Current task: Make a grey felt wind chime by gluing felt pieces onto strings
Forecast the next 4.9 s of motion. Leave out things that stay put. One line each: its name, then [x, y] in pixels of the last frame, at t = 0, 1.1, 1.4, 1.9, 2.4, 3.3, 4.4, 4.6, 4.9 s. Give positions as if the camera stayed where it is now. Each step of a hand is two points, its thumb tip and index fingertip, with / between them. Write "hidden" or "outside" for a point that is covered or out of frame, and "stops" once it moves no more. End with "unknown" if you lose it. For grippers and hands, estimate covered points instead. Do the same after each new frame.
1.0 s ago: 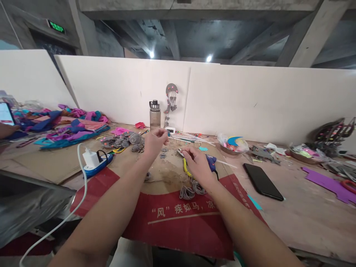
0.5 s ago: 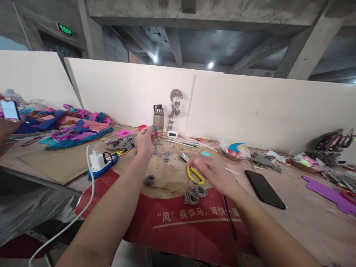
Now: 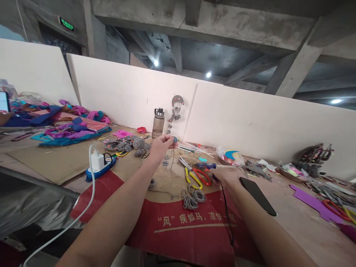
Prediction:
blue hot glue gun: [205, 166] [203, 154] [203, 155] [204, 155] [208, 165] [215, 174] stops
small teal piece on grey string: [175, 139] [184, 146] [185, 147] [184, 148] [187, 148] [187, 151] [190, 154] [189, 154] [192, 156]
left hand: [176, 138]/[174, 139] [184, 144]/[182, 147] [186, 146]/[184, 149] [185, 145]/[182, 149] [186, 149]/[186, 149] [185, 150]/[186, 150] [188, 153]/[187, 155] [189, 154]/[187, 155] [194, 156]/[192, 157]
right hand: [209, 170]/[211, 168] [200, 164]/[198, 159] [200, 165]/[199, 158] [201, 164]/[200, 158] [209, 169]/[213, 170] [189, 154]/[188, 155] [193, 154]/[194, 159] [193, 155]/[193, 154] [195, 155]/[194, 158]

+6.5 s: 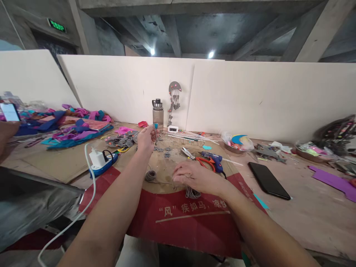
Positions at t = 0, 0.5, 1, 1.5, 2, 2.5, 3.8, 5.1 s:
blue hot glue gun: [215, 160] [212, 157] [213, 142] [211, 145] [204, 145] [201, 146] [201, 146] [211, 143]
small teal piece on grey string: [156, 126] [173, 131] [179, 138] [180, 142] [181, 141] [182, 138] [183, 139] [181, 137]
left hand: [155, 126]/[155, 127] [172, 130]/[172, 133] [178, 136]/[175, 142] [180, 141]/[178, 145] [182, 138]/[179, 143] [182, 137]/[180, 142] [183, 138]/[181, 142] [180, 135]/[178, 140]
right hand: [176, 176]/[176, 184] [214, 162]/[215, 163] [210, 152]/[211, 148] [207, 155]/[209, 151] [202, 155]/[203, 147] [198, 156]/[198, 150] [199, 156]/[198, 151] [208, 150]/[207, 152]

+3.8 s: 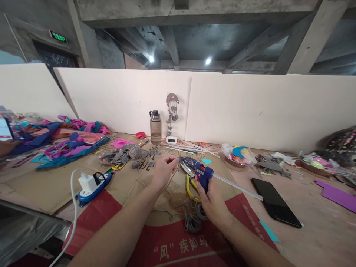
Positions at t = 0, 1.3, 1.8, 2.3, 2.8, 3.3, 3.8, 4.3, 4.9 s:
blue hot glue gun: [200, 170] [211, 164] [206, 171] [218, 179] stops
small teal piece on grey string: [181, 159] [178, 157] [181, 158] [178, 157] [179, 159] [183, 161] [183, 165] [181, 164] [183, 167]
left hand: [181, 158]/[179, 162] [177, 156]/[175, 159] [178, 159]/[178, 160] [175, 157]/[175, 158] [177, 158]/[177, 160] [182, 160]/[181, 163] [183, 164]/[183, 166] [181, 163]/[180, 165] [182, 167]/[185, 168]
right hand: [198, 181]/[198, 173] [207, 172]/[207, 172] [208, 166]/[210, 166] [180, 160]/[183, 159] [183, 159]/[182, 158] [187, 161]/[187, 162] [186, 164]/[185, 166] [184, 163]/[183, 165] [187, 166]/[186, 168]

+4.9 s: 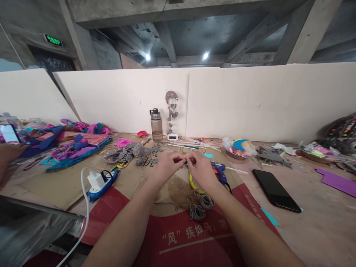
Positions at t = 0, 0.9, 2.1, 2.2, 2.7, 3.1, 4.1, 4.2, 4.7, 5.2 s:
blue hot glue gun: [220, 171] hidden hidden [208, 140] [197, 152] [195, 155] [193, 155] stops
small teal piece on grey string: [186, 161] [153, 143] [173, 148] stops
left hand: [184, 161]/[188, 162] [153, 142]/[152, 143] [172, 147]/[171, 148] [173, 147]/[172, 149] [174, 147]/[172, 149] [173, 148]/[171, 149] [177, 149]/[175, 152] [177, 149]/[175, 152] stops

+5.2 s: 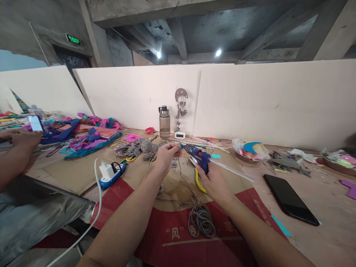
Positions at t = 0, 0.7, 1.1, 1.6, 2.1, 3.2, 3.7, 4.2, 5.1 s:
blue hot glue gun: [200, 156] [200, 157] [200, 156] [203, 154] hidden [227, 171] stops
small teal piece on grey string: [181, 147] [181, 146] [182, 148] [180, 146] [183, 147] [194, 155] stops
left hand: [182, 145]/[180, 148] [181, 144]/[179, 147] [183, 146]/[180, 149] [180, 145]/[177, 146] [182, 149]/[183, 148] [195, 153]/[193, 153] [194, 154]/[193, 154] stops

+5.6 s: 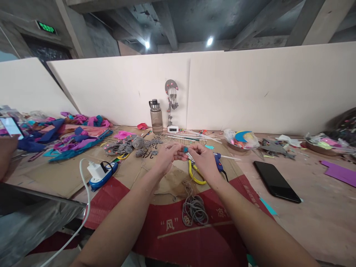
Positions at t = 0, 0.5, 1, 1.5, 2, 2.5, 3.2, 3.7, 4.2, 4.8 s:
blue hot glue gun: [218, 161] [218, 161] [218, 161] [218, 161] [218, 161] [218, 161] [219, 148] [219, 141] [205, 148] [200, 151]
small teal piece on grey string: [186, 150] [186, 153] [188, 154] [171, 141] [156, 138] [149, 136] [167, 137] [175, 140] [176, 141] [179, 143]
loose bundle of grey yarn: [194, 209] [194, 209] [194, 209] [194, 209] [201, 182] [223, 172] [193, 213] stops
left hand: [184, 147]/[186, 148] [188, 152]/[187, 153] [190, 154]/[190, 153] [170, 140]/[169, 142] [154, 136]/[154, 138] [148, 136]/[148, 138] [167, 137]/[166, 138] [175, 140]/[174, 140] [176, 140]/[174, 144] [179, 141]/[178, 143]
right hand: [189, 149]/[189, 153] [189, 153]/[188, 155] [191, 153]/[190, 155] [191, 152]/[189, 155] [213, 143]/[209, 145] [242, 125]/[229, 126] unknown

